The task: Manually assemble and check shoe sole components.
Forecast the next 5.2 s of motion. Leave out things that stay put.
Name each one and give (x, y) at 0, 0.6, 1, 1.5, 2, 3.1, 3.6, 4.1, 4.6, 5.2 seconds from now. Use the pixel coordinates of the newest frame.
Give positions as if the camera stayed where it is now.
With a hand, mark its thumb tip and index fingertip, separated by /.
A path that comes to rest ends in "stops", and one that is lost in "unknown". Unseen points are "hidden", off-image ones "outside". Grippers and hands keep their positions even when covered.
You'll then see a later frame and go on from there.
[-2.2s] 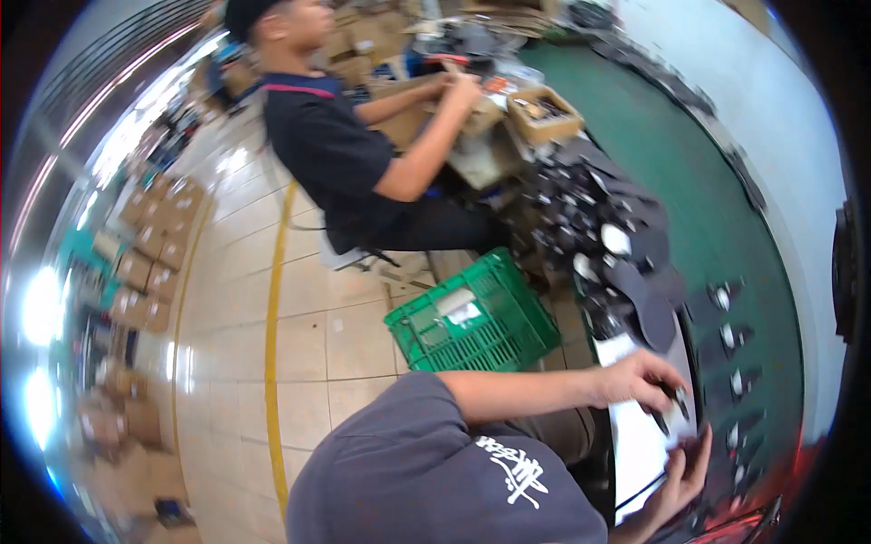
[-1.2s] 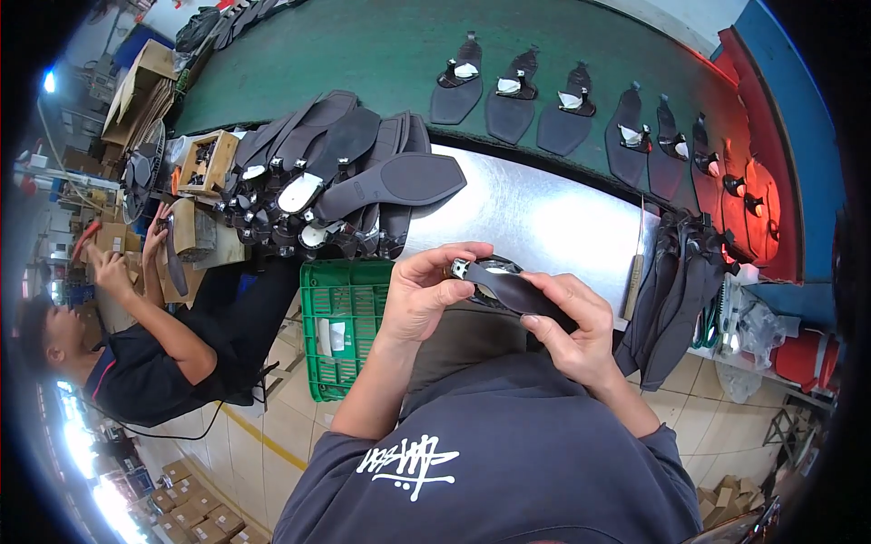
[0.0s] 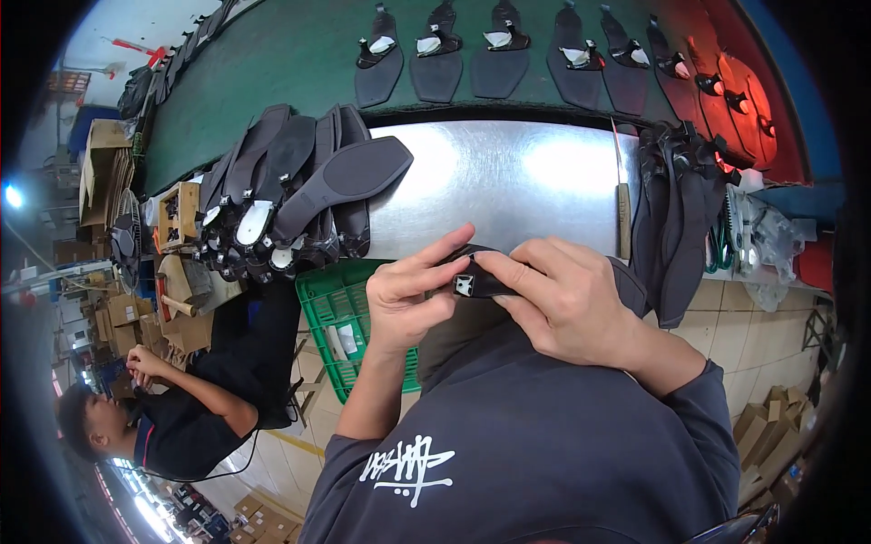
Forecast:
black shoe sole: (524, 283) (537, 264) (537, 272) (518, 276) (535, 282) (500, 241) (463, 183) (473, 179) (488, 182) (508, 163)
black shoe heel: (470, 276) (469, 258) (466, 260) (457, 266) (466, 282) (419, 239) (435, 212) (457, 209) (462, 215) (448, 264)
wooden-handled awl: (622, 197) (622, 197) (622, 197) (622, 197) (622, 197) hidden hidden hidden hidden (481, 270)
left hand: (449, 292)/(465, 259) (460, 276)/(466, 234) (460, 274)/(466, 233) (439, 259)/(459, 223) (459, 266)/(483, 253) (440, 234)/(442, 227) (428, 201)/(432, 179) (439, 203)/(449, 175) (452, 184)/(459, 181) (430, 209)/(448, 215)
right hand: (515, 298)/(491, 256) (511, 288)/(500, 276) (505, 305)/(501, 286) (502, 291)/(500, 265) (508, 284)/(523, 279) (519, 176)/(519, 164) (584, 167)/(587, 146) (512, 159)/(514, 145) (545, 198)/(533, 179) (503, 265)/(487, 220)

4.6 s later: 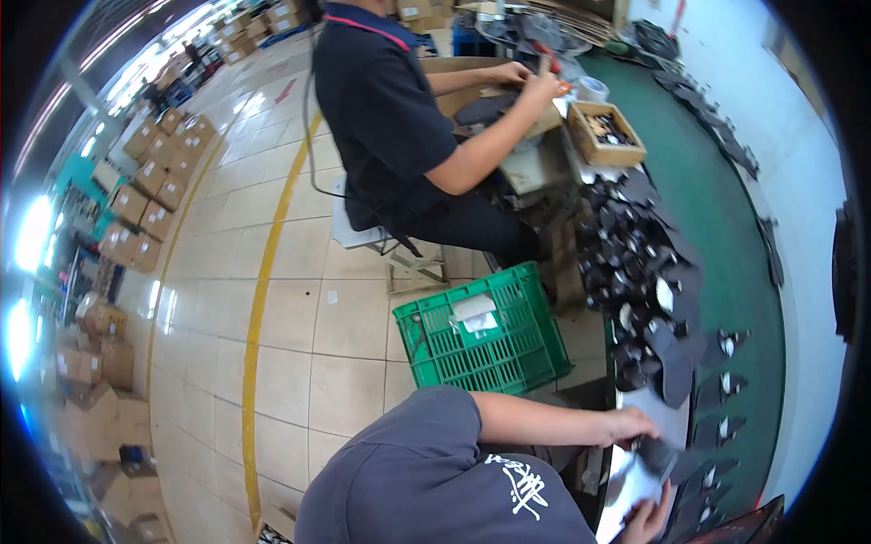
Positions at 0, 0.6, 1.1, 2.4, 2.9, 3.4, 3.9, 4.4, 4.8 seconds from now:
black shoe sole: (655, 456) (678, 474) (673, 475) (688, 404) (687, 422) (726, 328) hidden hidden hidden
black shoe heel: (629, 439) (626, 457) (644, 444) (627, 467) (611, 470) (673, 339) hidden hidden hidden
black shoe sole: (719, 348) (719, 348) (719, 348) (719, 348) (719, 348) (719, 348) (719, 348) (719, 348) (743, 442)
black shoe heel: (729, 343) (729, 343) (729, 343) (729, 343) (729, 343) (729, 343) (729, 343) (728, 331) (762, 441)
wooden-handled awl: hidden (630, 483) (623, 474) (632, 489) (600, 496) (623, 507) (651, 509) (663, 522) (659, 531)
left hand: (653, 433)/(652, 434) (658, 437)/(653, 449) (672, 405)/(658, 437) (659, 410)/(655, 453) (653, 413)/(637, 463) (703, 324)/(704, 315) (724, 308)/(724, 265) (709, 324)/(715, 311) (733, 426)/(744, 415)
right hand: (648, 494)/(656, 482) (625, 489)/(654, 475) (628, 478)/(638, 457) (626, 495)/(628, 494) (589, 502)/(594, 503) (619, 514)/(618, 513) (642, 519)/(660, 509) (643, 523)/(669, 515) (675, 528)/(694, 518)

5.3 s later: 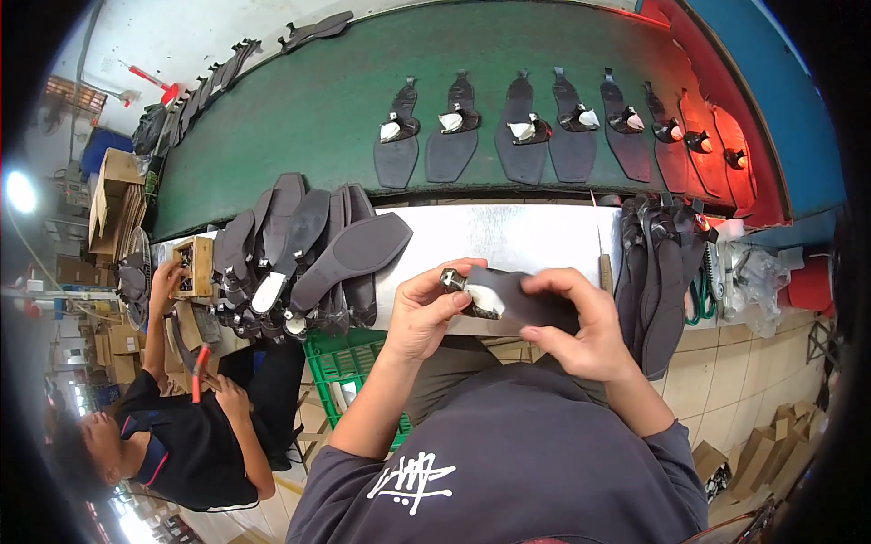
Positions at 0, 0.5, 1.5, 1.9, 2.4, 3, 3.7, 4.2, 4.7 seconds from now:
black shoe sole: (524, 302) (525, 310) (532, 314) (545, 321) (557, 323) (559, 319) (545, 321) (549, 323) (556, 331)
black shoe heel: (472, 292) (479, 288) (484, 293) (485, 302) (499, 314) (500, 304) (494, 298) (492, 315) (492, 330)
left hand: (467, 301)/(468, 268) (472, 306)/(473, 275) (477, 313)/(482, 280) (469, 324)/(484, 289) (476, 327)/(501, 302) (487, 315)/(504, 281) (487, 309)/(501, 278) (487, 294)/(505, 283) (493, 308)/(509, 304)
right hand: (528, 334)/(539, 286) (530, 336)/(528, 287) (533, 331)/(528, 286) (533, 337)/(524, 293) (530, 339)/(523, 296) (530, 332)/(522, 317) (519, 339)/(523, 325) (533, 323)/(541, 307) (526, 328)/(537, 324)

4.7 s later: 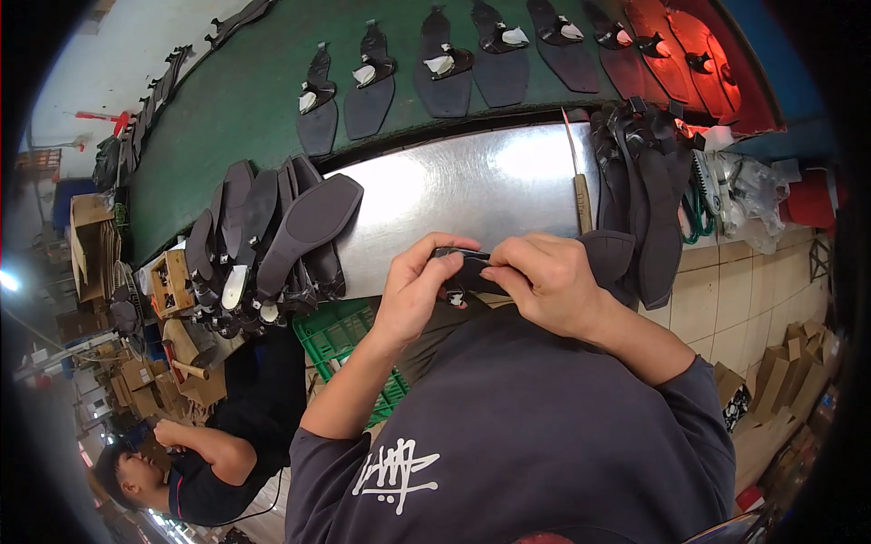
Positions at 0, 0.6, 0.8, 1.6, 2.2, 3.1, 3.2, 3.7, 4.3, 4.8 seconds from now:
black shoe sole: (531, 269) (504, 270) (456, 179) (463, 187) (501, 179) (517, 186) (507, 186) (517, 187) (431, 170) (423, 156)
black shoe heel: (457, 279) (438, 287) (364, 266) (418, 270) (454, 274) (435, 259) (431, 261) (415, 263) (437, 259) (439, 263)
wooden-handled awl: (578, 177) (578, 177) (578, 177) (526, 244) (505, 281) (491, 274) (501, 255) (477, 288) (493, 258) (473, 301)
left hand: (454, 254)/(473, 247) (440, 279)/(448, 267) (364, 252)/(367, 235) (409, 236)/(424, 222) (441, 231)/(462, 229) (382, 231)/(435, 238) (373, 239)/(433, 242) (332, 247)/(419, 239) (387, 201)/(432, 206) (384, 202)/(436, 217)
right hand: (494, 271)/(505, 265) (476, 286)/(475, 272) (543, 172)/(542, 136) (538, 261)/(516, 227) (511, 288)/(494, 238) (492, 279)/(472, 247) (503, 268)/(473, 244) (491, 295)/(479, 284) (503, 271)/(500, 264) (481, 318)/(478, 315)

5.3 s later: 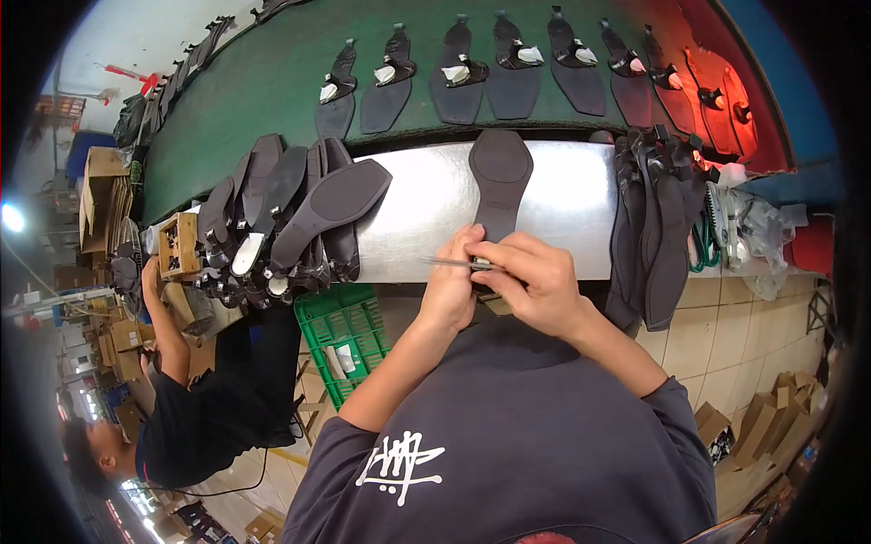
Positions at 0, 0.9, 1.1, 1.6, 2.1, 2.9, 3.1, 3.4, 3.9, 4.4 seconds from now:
black shoe sole: (336, 98) (336, 98) (336, 98) (421, 56) (595, 217) (519, 268) (520, 270) (525, 277) (528, 283) (532, 265)
black shoe heel: (335, 88) (335, 88) (335, 97) (377, 35) (461, 218) (465, 246) (467, 247) (472, 256) (476, 267) (486, 258)
wooden-handled awl: (490, 267) (582, 183) (582, 197) (573, 175) (596, 204) stops
left hand: (470, 226)/(486, 237) (229, 136)/(210, 133) (343, 85)/(306, 95) (392, 43)/(370, 47) (442, 221)/(448, 187) (458, 266)/(457, 230) (461, 269)/(460, 230) (466, 279)/(466, 235) (457, 289)/(473, 252) (469, 270)/(488, 227)
right hand: (485, 275)/(475, 243) (592, 193)/(585, 176) (585, 204)/(580, 171) (559, 184)/(559, 164) (557, 246)/(596, 217) (527, 295)/(520, 245) (529, 295)/(521, 246) (529, 294)/(519, 246) (525, 299)/(517, 256) (529, 278)/(520, 240)

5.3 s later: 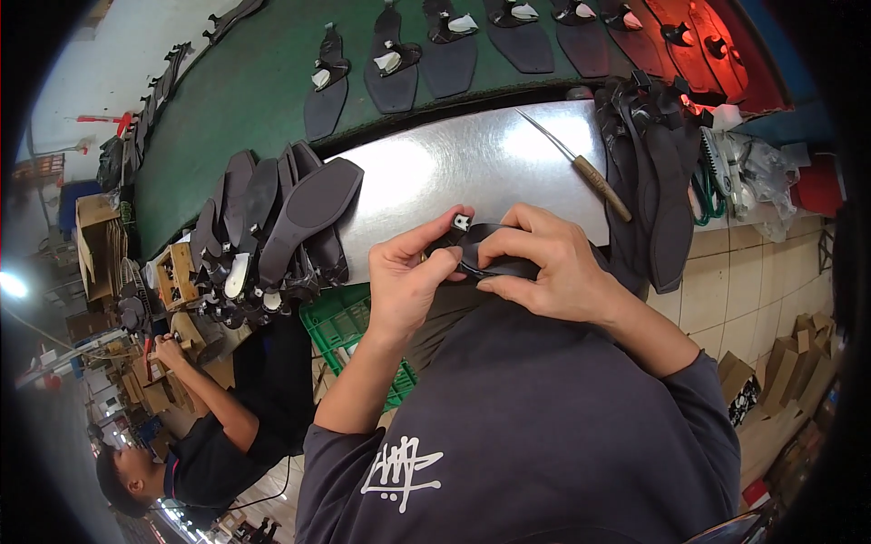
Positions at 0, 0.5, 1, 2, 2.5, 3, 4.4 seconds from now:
black shoe sole: (524, 254) (509, 265) (523, 269) (449, 200) (451, 140) (434, 158) (349, 99)
black shoe heel: (459, 238) (441, 255) (450, 277) (436, 253) (444, 221) (420, 224) (405, 211)
wooden-handled awl: (578, 163) (578, 163) (578, 163) (577, 135) (486, 240) (485, 181) (448, 203)
left hand: (453, 250)/(457, 211) (426, 239)/(436, 198) (459, 257)/(471, 244) (414, 242)/(419, 217) (415, 195)/(434, 198) (379, 195)/(403, 188) (334, 183)/(383, 184)
right hand: (492, 287)/(491, 263) (493, 277)/(483, 255) (491, 271)/(505, 257) (559, 144)/(559, 117) (476, 257)/(458, 212) (473, 199)/(457, 170) (443, 218)/(450, 224)

